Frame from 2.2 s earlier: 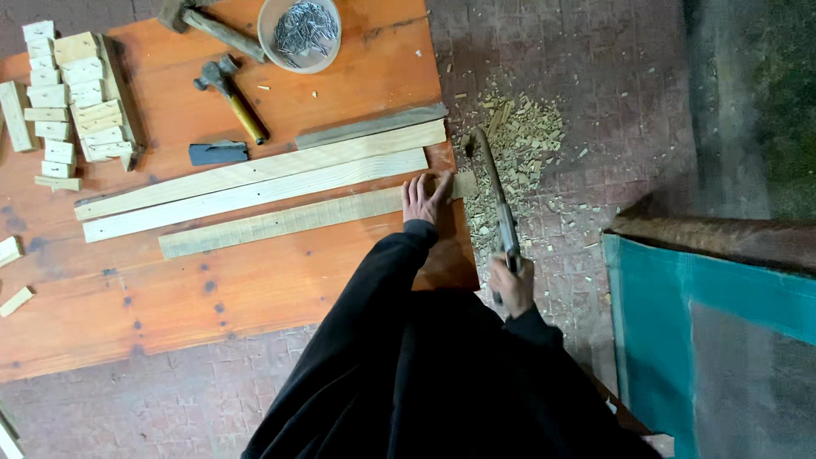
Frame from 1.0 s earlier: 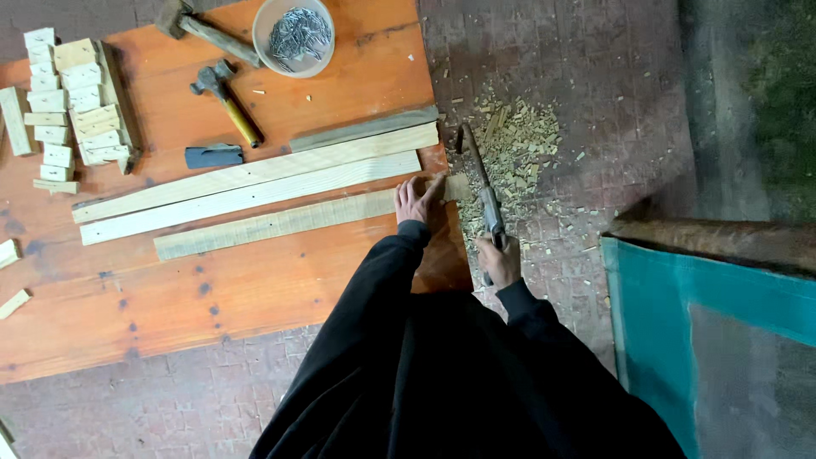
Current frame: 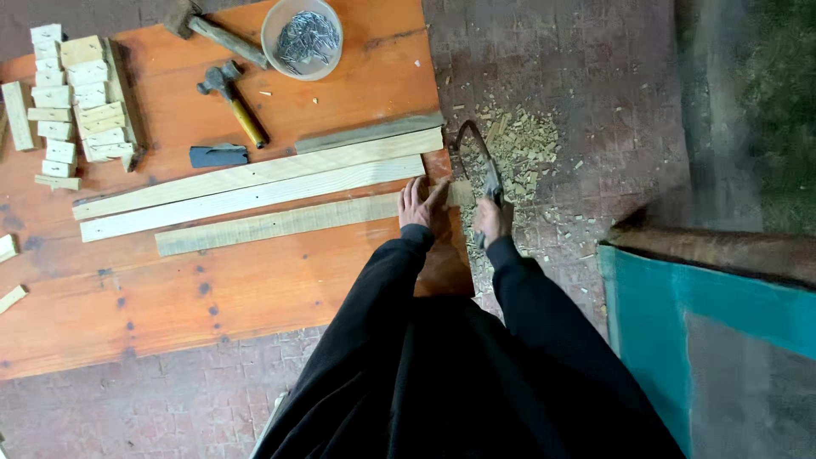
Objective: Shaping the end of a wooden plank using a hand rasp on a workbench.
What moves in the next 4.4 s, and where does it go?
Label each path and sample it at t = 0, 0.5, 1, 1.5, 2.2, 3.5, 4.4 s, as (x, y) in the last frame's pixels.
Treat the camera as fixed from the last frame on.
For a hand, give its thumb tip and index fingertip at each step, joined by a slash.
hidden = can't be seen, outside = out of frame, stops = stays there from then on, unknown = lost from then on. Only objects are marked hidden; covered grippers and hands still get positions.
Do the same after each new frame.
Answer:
metal hacksaw: (490, 168) (491, 166) (480, 198) (509, 185) (523, 221) (501, 236) (499, 235)
left hand: (447, 207)/(446, 182) (447, 207)/(446, 182) (448, 207)/(445, 181) (443, 204)/(442, 181) (397, 224)/(397, 197) (387, 229)/(399, 210) (385, 229)/(399, 207)
right hand: (476, 201)/(482, 212) (478, 195)/(489, 205) (474, 219)/(481, 220) (495, 226)/(503, 242) (511, 266)/(520, 284) (491, 284)/(505, 307) (490, 283)/(503, 303)

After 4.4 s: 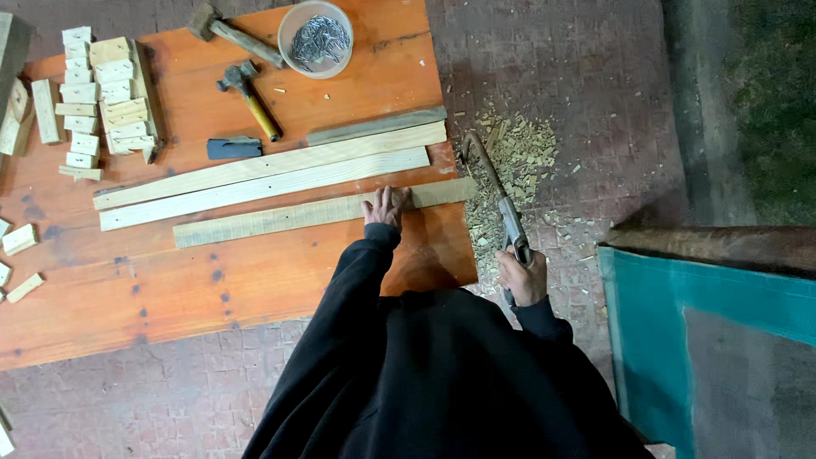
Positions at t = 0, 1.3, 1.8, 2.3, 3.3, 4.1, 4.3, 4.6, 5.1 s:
metal hacksaw: (505, 207) (497, 181) (475, 130) (475, 132) (493, 171) (495, 185) (496, 172) (479, 132) (491, 182)
left hand: (395, 214)/(408, 193) (410, 170)/(407, 157) (417, 165)/(412, 151) (445, 200)/(448, 163) (440, 204)/(436, 170) (440, 207)/(435, 171) (441, 205)/(435, 169) (442, 197)/(437, 171) (440, 204)/(435, 170)
right hand: (497, 253)/(510, 270) (491, 222)/(499, 252) (469, 159)/(472, 170) (465, 160)/(469, 171) (487, 209)/(491, 231) (490, 235)/(499, 264) (489, 215)/(495, 238) (471, 159)/(473, 175) (487, 236)/(493, 253)

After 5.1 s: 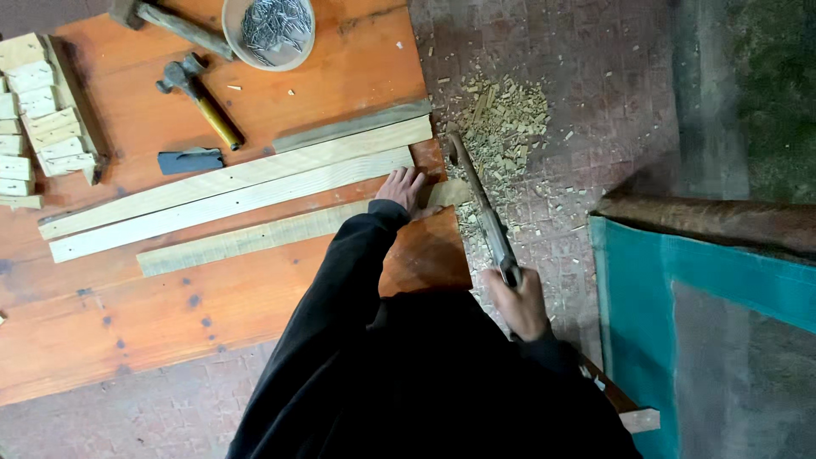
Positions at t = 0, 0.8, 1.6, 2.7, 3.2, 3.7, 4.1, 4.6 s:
metal hacksaw: (487, 214) (483, 206) (483, 211) (483, 206) (458, 149) (486, 152) (484, 188) (456, 151)
right hand: (485, 277)/(492, 297) (480, 261)/(493, 293) (478, 272)/(488, 301) (479, 255)/(491, 277) (453, 186)/(461, 195) (484, 171)/(491, 188) (479, 228)/(486, 247) (447, 172)/(458, 190)

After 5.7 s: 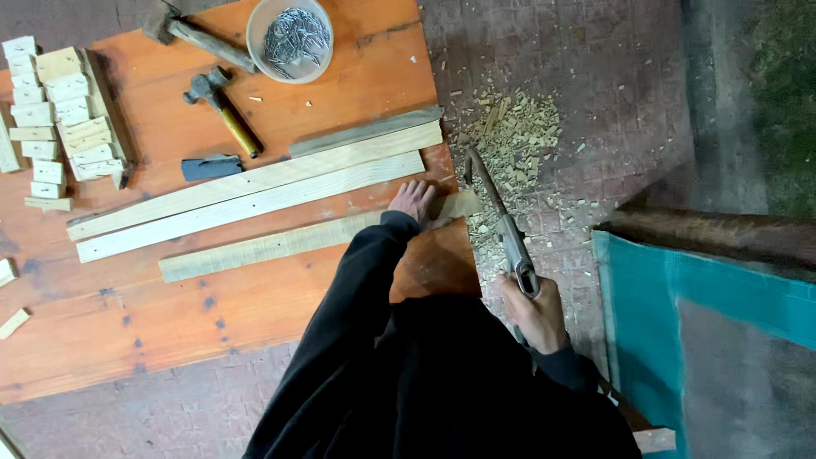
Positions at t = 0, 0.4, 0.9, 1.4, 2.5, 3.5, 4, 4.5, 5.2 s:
metal hacksaw: (505, 222) (485, 196) (488, 184) (496, 194) (486, 182) (483, 155) (501, 163) (507, 214) (491, 188)
left hand: (437, 225)/(433, 189) (436, 217)/(433, 186) (446, 218)/(448, 197) (448, 217)/(447, 197) (442, 221)/(448, 199) (449, 219)/(447, 199) (450, 216)/(446, 198) (444, 215)/(441, 192) (449, 212)/(442, 189)
right hand: (499, 275)/(516, 312) (474, 241)/(487, 263) (477, 229)/(485, 250) (494, 243)/(503, 262) (479, 220)/(485, 245) (473, 191)/(475, 208) (488, 189)/(498, 206) (498, 263)/(514, 298) (477, 235)/(488, 257)

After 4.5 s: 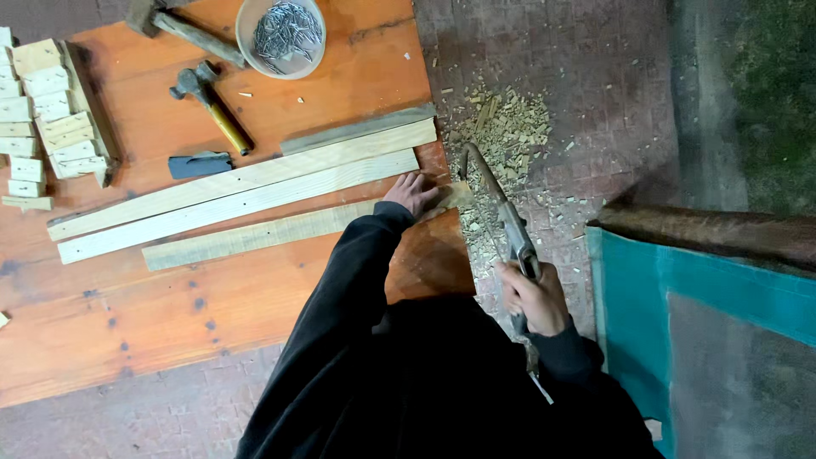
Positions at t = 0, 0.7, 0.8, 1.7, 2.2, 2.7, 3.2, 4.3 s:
metal hacksaw: (507, 212) (490, 185) (502, 212) (519, 225) (481, 150) (503, 207) (483, 157) (496, 177)
right hand: (499, 261)/(515, 295) (476, 233)/(487, 254) (490, 272)/(502, 299) (508, 278)/(523, 316) (472, 176)/(476, 197) (498, 262)/(500, 275) (470, 193)/(476, 206) (485, 217)/(491, 244)

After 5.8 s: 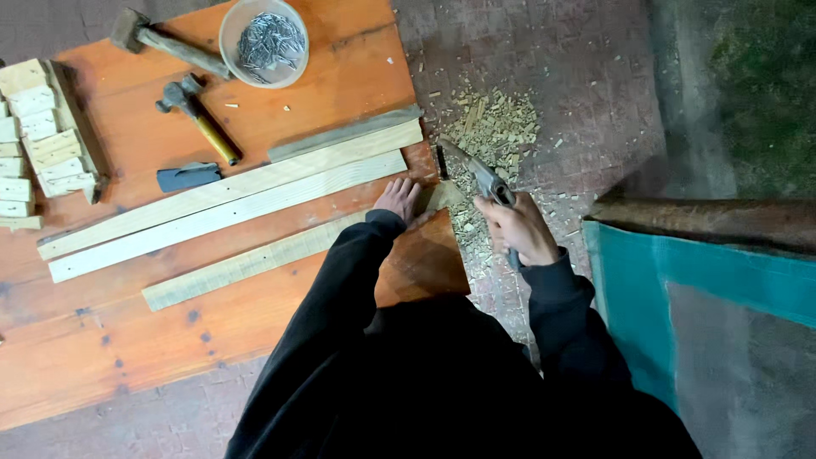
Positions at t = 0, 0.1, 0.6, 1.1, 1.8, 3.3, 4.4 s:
metal hacksaw: (481, 173) (482, 174) (486, 204) (457, 150) (486, 185) (484, 193) (481, 154)
left hand: (419, 225)/(418, 185) (419, 224)/(418, 183) (422, 206)/(420, 181) (424, 213)/(422, 184) (419, 202)/(420, 179) (429, 216)/(416, 179) (416, 200)/(416, 177)
right hand: (477, 198)/(494, 220) (476, 195)/(492, 221) (488, 240)/(495, 273) (461, 171)/(468, 179) (485, 221)/(487, 243) (484, 239)/(486, 259) (474, 181)/(480, 200)

